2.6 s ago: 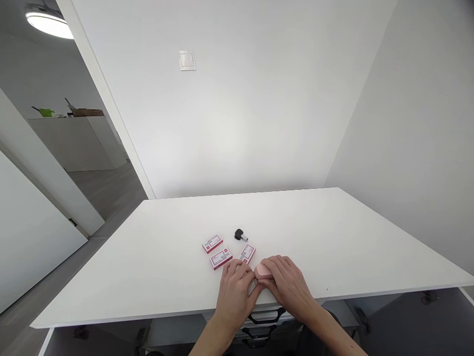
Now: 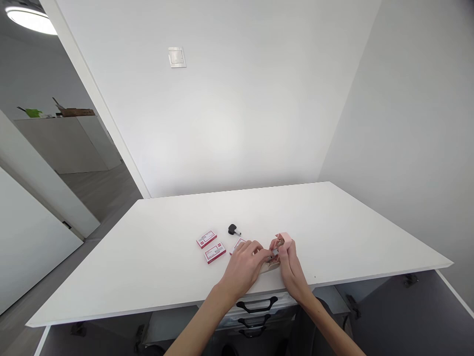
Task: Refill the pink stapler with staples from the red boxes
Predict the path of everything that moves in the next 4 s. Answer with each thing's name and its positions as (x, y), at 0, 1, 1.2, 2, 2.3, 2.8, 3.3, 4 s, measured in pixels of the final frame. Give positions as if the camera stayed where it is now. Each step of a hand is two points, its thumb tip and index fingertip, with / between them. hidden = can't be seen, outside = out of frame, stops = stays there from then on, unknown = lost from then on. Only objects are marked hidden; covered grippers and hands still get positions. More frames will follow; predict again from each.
pink stapler: (278, 254) (275, 255) (275, 255) (272, 257) (271, 253) (272, 242) (272, 239) (279, 242)
short silver strip of staples: hidden hidden hidden (258, 255) (239, 258) (230, 263) (226, 270) (226, 271)
left hand: (264, 256)/(272, 258) (265, 264)/(266, 260) (265, 260)/(265, 261) (257, 259)/(259, 250) (239, 261)/(239, 250) (229, 264)/(230, 255) (225, 274)/(228, 265) (214, 260)/(211, 253)
right hand: (283, 245)/(275, 237) (278, 247)/(273, 239) (278, 248)/(273, 239) (279, 247)/(273, 244) (278, 245)/(275, 237) (277, 239)/(271, 225) (276, 241)/(276, 224) (241, 263)/(232, 255)

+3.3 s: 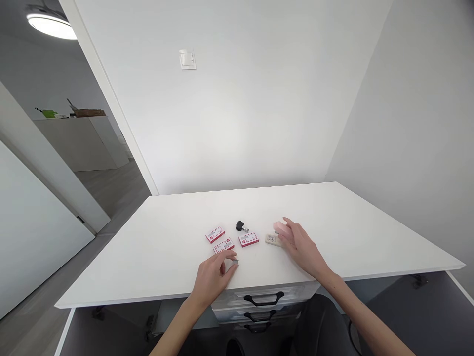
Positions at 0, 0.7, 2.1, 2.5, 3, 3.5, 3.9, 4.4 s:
red and white staple box: (224, 246) (224, 247) (233, 254) (235, 251) (236, 249) (242, 241) (242, 241) (241, 246)
left hand: (233, 266)/(236, 258) (223, 253)/(220, 246) (232, 264)/(227, 248) (231, 263)/(226, 249) (228, 259)/(220, 245) (232, 265)/(230, 261) (234, 264)/(235, 266) (234, 246)/(235, 247)
right hand: (283, 236)/(283, 220) (249, 256)/(241, 248) (243, 248)/(237, 246) (243, 253)/(239, 246) (245, 251)/(240, 245) (249, 242)/(246, 237) (248, 243)/(246, 238) (246, 249)/(243, 242)

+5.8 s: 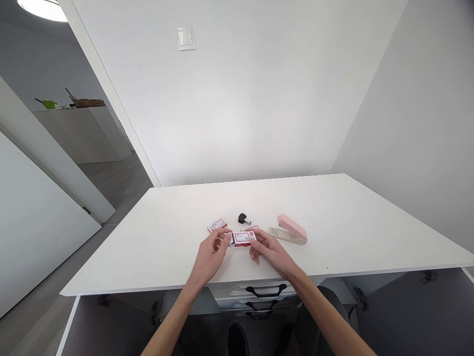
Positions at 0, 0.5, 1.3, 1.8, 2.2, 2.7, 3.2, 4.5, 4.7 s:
pink stapler: (290, 229) (290, 229) (290, 229) (290, 229) (290, 229) (284, 229) (280, 231) (277, 234) (276, 235)
red and white staple box: (244, 238) (244, 239) (244, 241) (246, 239) (229, 242) stops
left hand: (231, 235)/(233, 234) (234, 234)/(236, 237) (236, 235)/(244, 238) (241, 235)/(244, 235) (225, 241)/(224, 239) (230, 251)/(226, 240) (224, 250)/(222, 237) (228, 250)/(227, 240) (228, 250)/(227, 241)
right hand: (251, 240)/(245, 235) (253, 240)/(246, 234) (254, 242)/(244, 235) (250, 240)/(243, 230) (286, 234)/(285, 221) (289, 230)/(284, 222) (283, 235)/(279, 225) (280, 238)/(280, 233) (279, 241)/(279, 235)

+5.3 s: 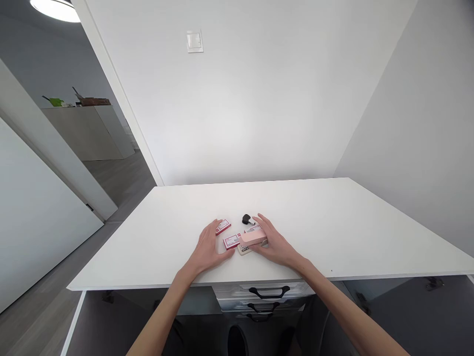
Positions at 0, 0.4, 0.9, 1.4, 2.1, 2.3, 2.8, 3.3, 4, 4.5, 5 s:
pink stapler: (253, 239) (204, 228) (169, 232) (156, 240) stops
red and white staple box: (232, 241) (202, 233) (165, 223) stops
red and white staple box: (223, 225) (199, 218) (166, 215) stops
red and white staple box: (250, 230) (219, 225) (184, 220) stops
small black and silver key-like tool: (247, 220) (211, 215) (178, 213) stops
left hand: (233, 250)/(223, 220) (212, 244)/(195, 216) (175, 232)/(165, 229) (119, 242)/(121, 244) (218, 250)/(221, 241) (218, 251)/(220, 240) (218, 250)/(218, 239) (217, 250)/(217, 239) (216, 251)/(217, 240) (215, 251)/(217, 240) (212, 253)/(215, 246)
right hand: (253, 246)/(253, 218) (202, 238)/(209, 211) (223, 238)/(219, 226) (288, 240)/(282, 234) (293, 236)/(288, 236) stops

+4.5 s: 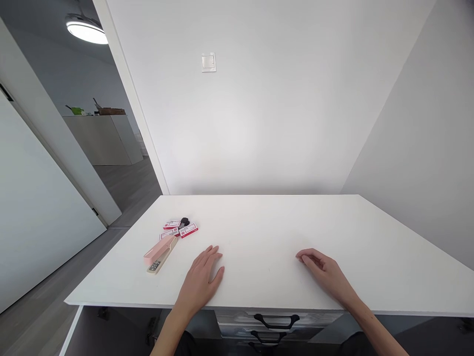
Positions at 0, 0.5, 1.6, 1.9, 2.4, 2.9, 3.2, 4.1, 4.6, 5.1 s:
pink stapler: (161, 253) (161, 253) (158, 255) (219, 262) (273, 266) (271, 267) (268, 266) (282, 261) (290, 260) (303, 253)
left hand: (222, 269)/(224, 256) (218, 271)/(222, 263) (158, 257)/(154, 250) (214, 267)/(216, 257) (266, 279)/(263, 251) (260, 275)/(264, 271) (259, 275)/(262, 272) (260, 274)/(261, 270) (275, 259)/(276, 255) (302, 240)/(300, 244)
right hand: (303, 257)/(299, 259) (303, 256)/(299, 258) (304, 255)/(299, 257) (304, 255)/(299, 258) (305, 253)/(300, 257) (270, 275)/(268, 259) (264, 271)/(262, 261) (302, 243)/(292, 245) (314, 241)/(298, 240) (308, 243)/(295, 237)

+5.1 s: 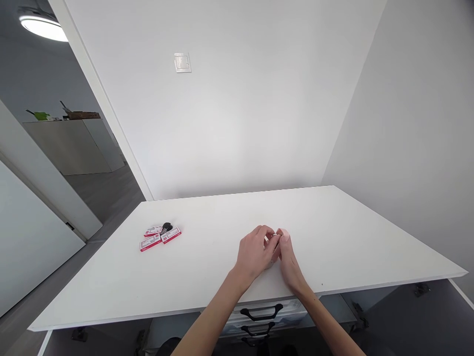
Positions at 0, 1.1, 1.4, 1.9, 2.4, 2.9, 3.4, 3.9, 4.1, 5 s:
pink stapler: (279, 247) (262, 258) (258, 260) (255, 259) (255, 262) (255, 262) (257, 262) (261, 261) stops
red and white staple box: (150, 242) (150, 242) (150, 242) (156, 243) (155, 242) (202, 265) (206, 265) (205, 263) (205, 267) (224, 273)
left hand: (277, 236)/(276, 240) (241, 257)/(244, 252) (187, 248)/(185, 241) (157, 246)/(146, 239) (153, 246)/(144, 242) (197, 271)/(197, 257) (202, 272)/(202, 259) (201, 270)/(200, 256) (201, 275)/(198, 260) (222, 281)/(217, 264)
right hand: (283, 238)/(272, 234) (277, 238)/(270, 241) (274, 239)/(269, 243) (273, 239)/(268, 244) (273, 241)/(268, 247) (274, 240)/(268, 247) (284, 241)/(281, 240) (291, 249)/(290, 250) (298, 252)/(299, 251) (238, 276)/(231, 267)

